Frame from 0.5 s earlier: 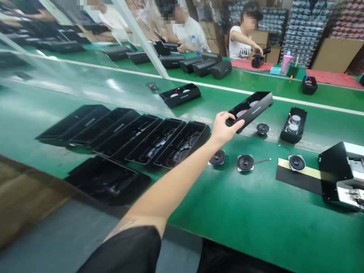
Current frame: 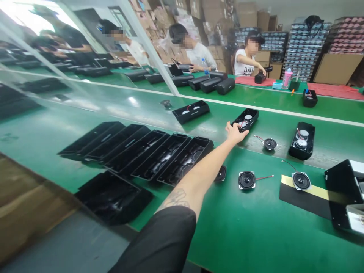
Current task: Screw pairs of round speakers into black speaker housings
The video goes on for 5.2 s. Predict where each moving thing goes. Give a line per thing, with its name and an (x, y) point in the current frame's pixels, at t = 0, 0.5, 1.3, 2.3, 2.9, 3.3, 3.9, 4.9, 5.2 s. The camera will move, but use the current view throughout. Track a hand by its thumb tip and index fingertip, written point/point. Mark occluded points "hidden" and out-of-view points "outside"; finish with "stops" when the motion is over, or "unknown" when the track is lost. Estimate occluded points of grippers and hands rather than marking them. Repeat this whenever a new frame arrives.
black speaker housing with two fitted speakers: (245, 123) (270, 137) stops
black speaker housing: (187, 160) (189, 156) (239, 242) (278, 239) stops
round speaker with red wire: (270, 144) (270, 144) (285, 147) (340, 227) (359, 248) outside (311, 239) (302, 243) (295, 241)
round speaker with red wire: (247, 180) (247, 180) (247, 180) (251, 181) (257, 186) (257, 187) (253, 183) (271, 232) (273, 237)
left hand: (245, 128)/(240, 124) (200, 160)/(195, 161) (236, 264)/outside (253, 189)/(256, 172) (270, 180)/(261, 187) (264, 179)/(256, 184) (254, 185)/(251, 175) (264, 235)/(271, 221) (266, 247)/(269, 238)

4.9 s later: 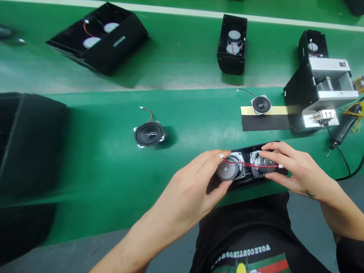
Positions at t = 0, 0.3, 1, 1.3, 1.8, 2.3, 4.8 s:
black electric screwdriver with yellow bands: (345, 126) (345, 126) (345, 126) (345, 126) (345, 126) (345, 126) outside
round speaker with red wire: (263, 162) (257, 163) (258, 161) (258, 161) (258, 160) (257, 160) (256, 152)
round speaker with red wire: (230, 168) (233, 171) (234, 168) (234, 168) (234, 167) (232, 167) (234, 152)
left hand: (226, 172)/(231, 157) (231, 180)/(233, 171) (231, 175)/(231, 170) (232, 176)/(233, 169) (231, 175)/(231, 169) (227, 180)/(229, 169) unknown
right hand: (267, 170)/(260, 156) (258, 169)/(253, 157) (261, 168)/(255, 157) (263, 167)/(255, 156) (262, 165)/(255, 156) (262, 167)/(255, 157) outside/(359, 133)

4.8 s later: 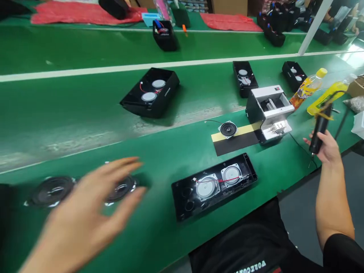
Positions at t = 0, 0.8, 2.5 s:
black speaker housing: (214, 187) (222, 175) (227, 171)
black electric screwdriver with yellow bands: (320, 130) (325, 102) (309, 106)
right hand: (315, 129)/(314, 130) outside/(318, 105) (347, 104)/(303, 95)

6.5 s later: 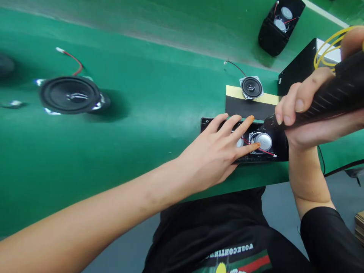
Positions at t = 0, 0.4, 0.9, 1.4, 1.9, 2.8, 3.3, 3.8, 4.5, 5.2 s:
black speaker housing: (246, 140) (246, 140) (245, 140) (243, 141) (240, 144) (245, 144) stops
black electric screwdriver with yellow bands: (324, 99) (303, 97) (300, 98) outside outside outside outside (319, 85) (301, 89) (296, 65)
left hand: (236, 160)/(261, 143) (237, 159)/(261, 142) (237, 159)/(261, 143) (236, 162)/(259, 144) (234, 156)/(256, 147) (231, 143)/(236, 129) (233, 151)/(236, 136) (237, 151)/(238, 136) (236, 151)/(237, 136) (233, 149)/(235, 135)

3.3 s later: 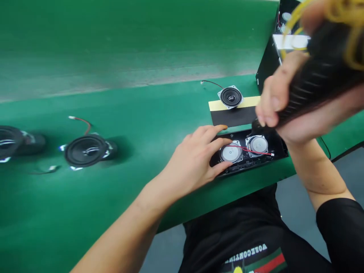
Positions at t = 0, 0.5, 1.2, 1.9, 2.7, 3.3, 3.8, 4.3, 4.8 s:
black electric screwdriver with yellow bands: (322, 78) (258, 89) (248, 95) (240, 72) outside hidden hidden (173, 121) (193, 121)
left hand: (229, 159)/(230, 144) (231, 158)/(231, 143) (231, 158)/(231, 143) (229, 157)/(229, 142) (221, 171)/(231, 152) (224, 173)/(233, 153) (225, 157)/(211, 126) (234, 159)/(222, 138) (233, 158)/(221, 136)

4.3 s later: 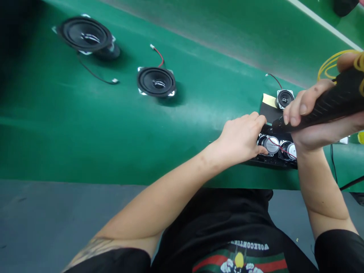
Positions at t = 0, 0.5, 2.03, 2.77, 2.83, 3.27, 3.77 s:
black speaker housing: (276, 148) (275, 147) (273, 148) (272, 142) (271, 142) stops
black electric screwdriver with yellow bands: (330, 102) (313, 108) outside outside outside outside outside
left hand: (262, 152)/(261, 129) (263, 150)/(261, 128) (258, 145)/(262, 115) (279, 133)/(285, 140) (276, 133)/(284, 140) (273, 161)/(284, 147) (270, 155)/(284, 146)

